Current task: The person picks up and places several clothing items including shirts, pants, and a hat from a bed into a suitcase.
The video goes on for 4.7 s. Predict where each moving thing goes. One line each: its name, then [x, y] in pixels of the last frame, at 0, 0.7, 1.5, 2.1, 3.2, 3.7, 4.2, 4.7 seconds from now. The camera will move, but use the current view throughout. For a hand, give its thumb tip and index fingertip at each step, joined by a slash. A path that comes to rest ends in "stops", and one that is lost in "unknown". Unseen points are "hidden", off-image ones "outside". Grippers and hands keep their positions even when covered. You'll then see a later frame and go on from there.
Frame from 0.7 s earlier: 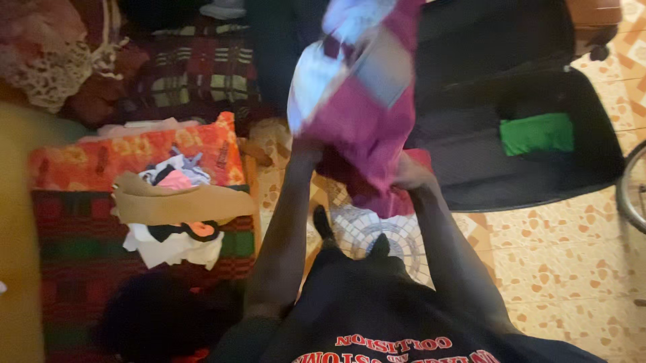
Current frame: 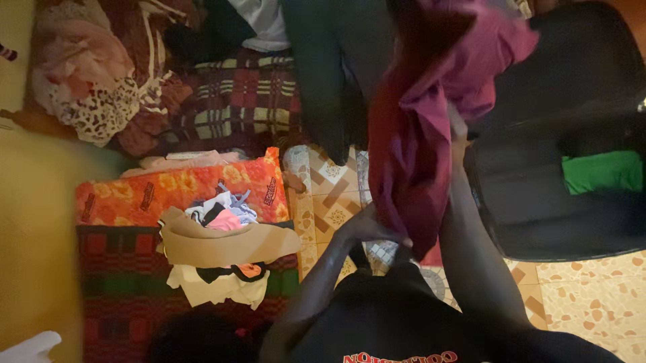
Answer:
maroon pants: [429, 111] [378, 96] [334, 18] [271, 128] stops
green shorts with white stripes: [602, 172] [602, 172] [602, 172] [602, 172] [499, 236] [479, 243] [460, 244] [423, 199]
left hand: [404, 243]/[407, 197] [363, 196]/[356, 182] [349, 91]/[334, 87] [368, 138]/[369, 131] [424, 245]/[423, 242] [436, 234]/[435, 238] [447, 239]/[453, 235] [385, 178]/[398, 178]
right hand: [415, 115]/[418, 100] [364, 105]/[369, 92] [328, 8]/outside [376, 125]/[380, 121] [461, 226]/[469, 238] [469, 268]/[466, 264] [459, 274]/[462, 269] [434, 212]/[447, 197]

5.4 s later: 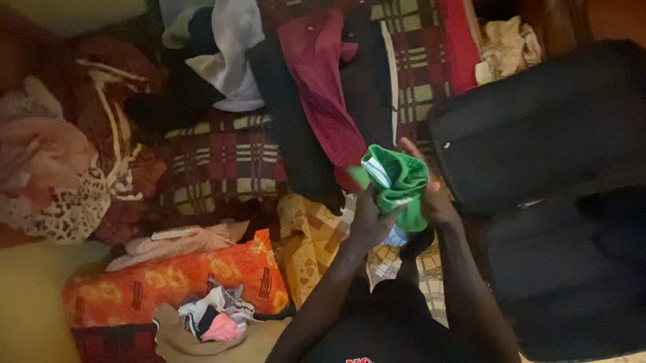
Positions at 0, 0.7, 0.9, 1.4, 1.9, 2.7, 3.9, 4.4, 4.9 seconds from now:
green shorts with white stripes: [396, 184] [371, 71] [365, 69] [238, 149] stops
small black garment with yellow tag: [612, 256] [612, 256] [612, 256] [612, 256] [612, 256] [478, 264] [462, 271] [398, 190] [370, 128]
left hand: [407, 201]/[404, 186] [365, 45]/[352, 47] [371, 82]/[361, 78] [399, 201]/[395, 197] [399, 248]/[400, 245] [414, 256]/[413, 265] [428, 289]/[433, 258] [396, 167]/[389, 153] [372, 152]/[363, 139]
right hand: [409, 188]/[401, 165] [373, 104]/[377, 98] [375, 100]/[391, 85] [407, 184]/[410, 186] [430, 238]/[432, 240] [453, 298]/[462, 298] [462, 275]/[457, 264] [397, 222]/[392, 211] [366, 159]/[371, 145]

